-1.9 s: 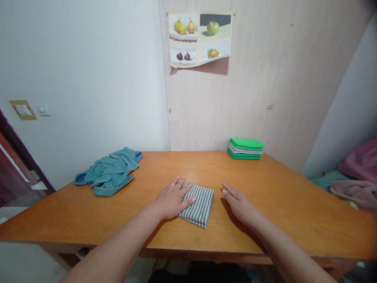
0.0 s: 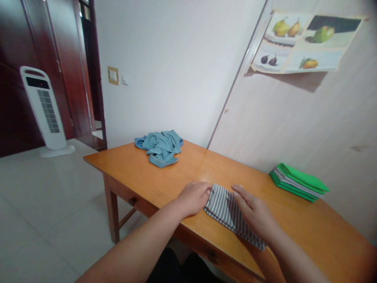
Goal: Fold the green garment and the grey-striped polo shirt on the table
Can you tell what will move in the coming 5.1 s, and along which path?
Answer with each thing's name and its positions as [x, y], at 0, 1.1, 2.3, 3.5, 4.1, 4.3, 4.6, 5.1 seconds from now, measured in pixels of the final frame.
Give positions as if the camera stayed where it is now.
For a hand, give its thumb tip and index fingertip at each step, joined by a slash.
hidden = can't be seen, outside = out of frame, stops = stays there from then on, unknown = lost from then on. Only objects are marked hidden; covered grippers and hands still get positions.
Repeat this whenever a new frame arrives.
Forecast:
left hand: [211, 192]/[215, 192] [209, 197]/[211, 197] [231, 200]/[222, 186] [250, 219]/[243, 195] [251, 223]/[247, 198] [250, 224]/[247, 198] [250, 229]/[247, 198] unknown
right hand: [234, 194]/[230, 188] [211, 197]/[214, 187] [274, 206]/[263, 203] [279, 206]/[262, 201] [281, 207]/[263, 202] [283, 208]/[265, 202] [269, 206]/[257, 199] [249, 214]/[246, 200]

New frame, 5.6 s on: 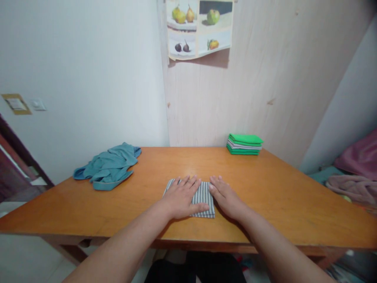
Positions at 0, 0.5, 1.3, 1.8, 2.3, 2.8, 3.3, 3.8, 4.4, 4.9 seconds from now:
folded grey-striped polo shirt: [190, 198] [190, 198] [190, 198] [190, 198] [190, 198] [188, 196] [186, 194] [199, 193] [207, 204] [205, 206]
left hand: [206, 208]/[202, 181] [205, 199]/[200, 177] [187, 192]/[186, 182] [187, 192]/[186, 182] [202, 208]/[202, 201] [206, 221]/[205, 210] [200, 201]/[203, 198] [197, 179]/[201, 174] [196, 181]/[198, 170] [215, 189]/[204, 172]
right hand: [210, 188]/[209, 179] [219, 180]/[212, 183] [188, 194]/[194, 183] [189, 194]/[194, 183] [222, 195]/[219, 195] [216, 214]/[218, 218] [212, 203]/[212, 203] unknown

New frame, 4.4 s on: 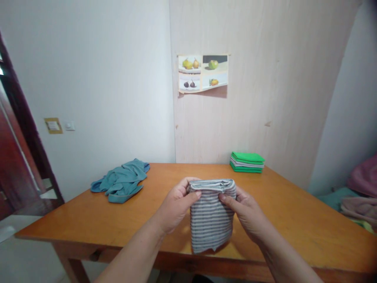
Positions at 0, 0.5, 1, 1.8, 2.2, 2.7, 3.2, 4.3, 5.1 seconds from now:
folded grey-striped polo shirt: [211, 215] [210, 217] [213, 201] [202, 217] stops
left hand: [202, 193]/[204, 184] [218, 201]/[209, 187] [208, 171]/[207, 177] [183, 204]/[179, 208] [183, 196]/[184, 200] [202, 212]/[199, 199] unknown
right hand: [222, 196]/[215, 188] [215, 196]/[210, 190] [236, 190]/[217, 195] [216, 203]/[216, 205] [226, 191]/[222, 194] [207, 209]/[207, 200] [208, 214]/[207, 202] [208, 212]/[206, 201] [238, 219]/[232, 220]

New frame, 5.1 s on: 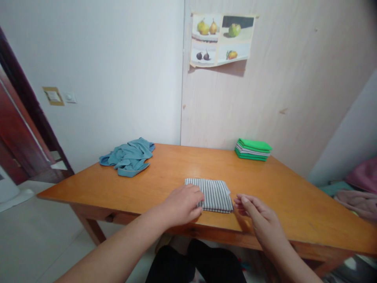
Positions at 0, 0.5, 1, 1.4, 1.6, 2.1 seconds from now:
folded grey-striped polo shirt: [207, 195] [207, 195] [221, 212] [232, 207] [249, 193] [283, 152]
left hand: [201, 209]/[202, 205] [203, 205]/[203, 206] [211, 219]/[210, 221] [216, 198]/[211, 200] [215, 181]/[211, 185] [233, 180]/[227, 178]
right hand: [243, 199]/[236, 199] [231, 221]/[221, 221] [224, 219]/[211, 212] [235, 210]/[230, 207] [256, 196]/[254, 193] [286, 154]/[288, 152]

